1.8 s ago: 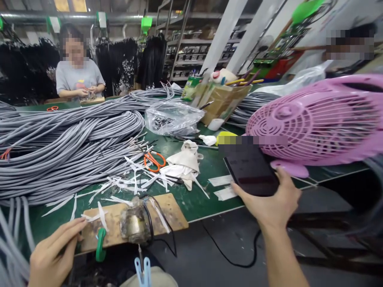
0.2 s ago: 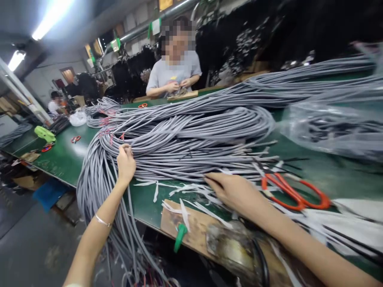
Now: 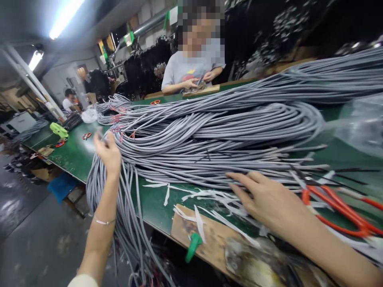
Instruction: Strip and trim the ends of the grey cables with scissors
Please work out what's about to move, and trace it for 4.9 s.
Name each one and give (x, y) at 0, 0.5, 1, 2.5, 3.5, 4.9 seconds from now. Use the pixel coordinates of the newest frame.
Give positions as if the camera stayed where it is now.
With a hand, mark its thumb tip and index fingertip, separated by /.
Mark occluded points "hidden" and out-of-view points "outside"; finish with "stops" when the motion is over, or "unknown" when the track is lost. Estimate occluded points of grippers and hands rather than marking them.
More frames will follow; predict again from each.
grey cable: hidden (209, 207) (223, 202) (204, 193) (203, 197) (204, 182)
thin black sleeve tube: hidden (283, 216) (302, 194) hidden hidden hidden
right hand: (230, 180)/(223, 174) (225, 198)/(213, 209) (230, 179)/(234, 197) (228, 194)/(227, 207) (228, 193)/(224, 204) (230, 194)/(228, 198)

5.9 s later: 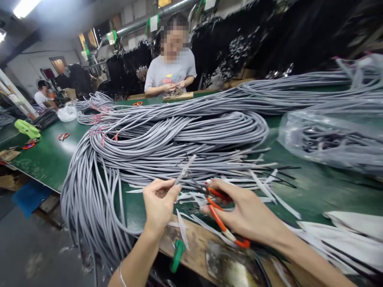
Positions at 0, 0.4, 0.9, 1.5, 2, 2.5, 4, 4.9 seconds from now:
orange-handled scissors: (220, 210) (222, 213) (225, 214) (226, 216) (229, 219) hidden (338, 220) (338, 220)
grey cable: (178, 180) (187, 189) (188, 192) (190, 193) (189, 193) (174, 192) (200, 212) (191, 201)
left hand: (181, 183)/(181, 181) (191, 192)/(194, 186) (195, 194)/(197, 189) (196, 195)/(199, 189) (195, 196)/(197, 190) (192, 189)/(188, 200) (209, 218)/(213, 218) (197, 208)/(198, 201)
right hand: (198, 199)/(209, 198) (201, 206)/(203, 206) (192, 203)/(203, 206) (201, 204)/(209, 207) (213, 209)/(231, 215) unknown

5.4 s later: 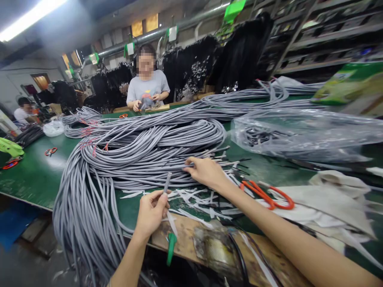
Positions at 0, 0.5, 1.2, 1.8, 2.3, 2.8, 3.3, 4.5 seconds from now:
orange-handled scissors: (263, 194) (263, 194) (263, 194) (263, 194) (263, 194) (263, 194) (263, 194) (278, 177)
grey cable: (166, 187) (164, 160) (194, 182) (197, 188) (198, 188) (169, 172) (174, 182) (173, 186)
grey cable: (188, 165) (173, 169) (197, 175) (202, 184) (203, 183) hidden hidden hidden
left hand: (173, 192)/(175, 195) (169, 164)/(175, 167) (197, 183)/(197, 203) (204, 188)/(198, 208) (203, 189)/(204, 207) (176, 179)/(178, 184) (180, 189)/(182, 195) (171, 193)/(181, 200)
right hand: (184, 166)/(185, 165) (175, 194)/(171, 201) (191, 173)/(189, 180) (196, 174)/(198, 187) (196, 172)/(205, 188) unknown

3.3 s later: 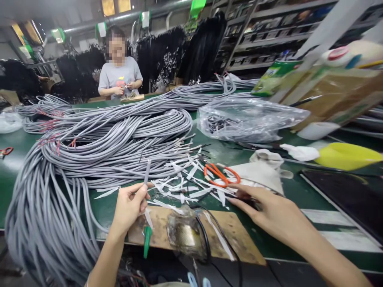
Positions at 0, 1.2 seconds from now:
orange-handled scissors: (219, 175) (231, 162)
left hand: (152, 184)/(155, 189) (145, 188)/(155, 193)
right hand: (231, 195)/(223, 190) (215, 158)/(218, 157)

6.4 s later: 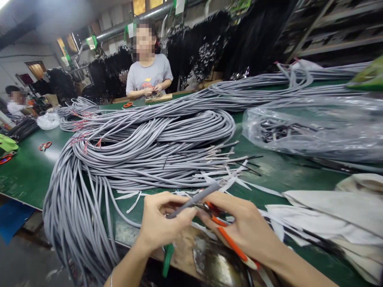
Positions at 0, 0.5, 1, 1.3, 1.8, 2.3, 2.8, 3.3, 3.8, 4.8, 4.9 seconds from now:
orange-handled scissors: (227, 234) (227, 231) (231, 217) (234, 209) (240, 207) (240, 207) (250, 204) (266, 203) (249, 192) (232, 226) (231, 226)
grey cable: (193, 202) (203, 199) (190, 195) (189, 190) (187, 207) (189, 183) (194, 189) (212, 203) (216, 204) (196, 181) (196, 183)
left hand: (197, 205)/(199, 208) (185, 201)/(193, 195) (181, 198)/(186, 198) (183, 198)/(191, 197) (188, 212)/(197, 235) (191, 195)/(196, 196) (199, 198)/(198, 205) (205, 204)/(211, 206) (219, 208)/(210, 213) (191, 185)/(189, 195) (188, 186)/(190, 194)

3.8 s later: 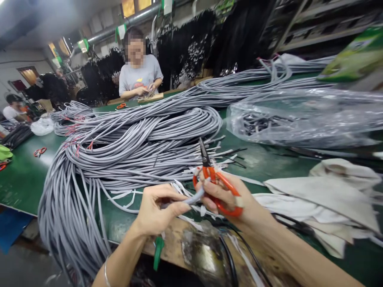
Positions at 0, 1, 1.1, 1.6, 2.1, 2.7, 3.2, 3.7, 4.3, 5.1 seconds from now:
orange-handled scissors: (215, 185) (206, 217) (204, 217) (205, 216) (209, 216) (203, 216) (205, 217) (217, 204) stops
grey cable: (194, 198) (177, 178) (179, 180) (176, 180) (173, 180) (176, 180) (171, 181) (180, 185) (176, 200) (169, 200)
left hand: (194, 201)/(191, 207) (171, 182)/(173, 192) (170, 184)/(175, 191) (170, 179)/(170, 201) (167, 179)/(167, 200) (163, 184)/(171, 189) (167, 178)/(164, 197) (171, 186)/(172, 208) (174, 199)/(179, 222) (161, 191)/(171, 200)
right hand: (201, 179)/(201, 183) (178, 209)/(201, 220) (178, 206)/(198, 213) (181, 205)/(214, 217) (182, 210)/(208, 220) (182, 204)/(210, 220) (183, 204)/(211, 218) (200, 181)/(189, 177) (163, 172)/(179, 200) (174, 202)/(163, 208)

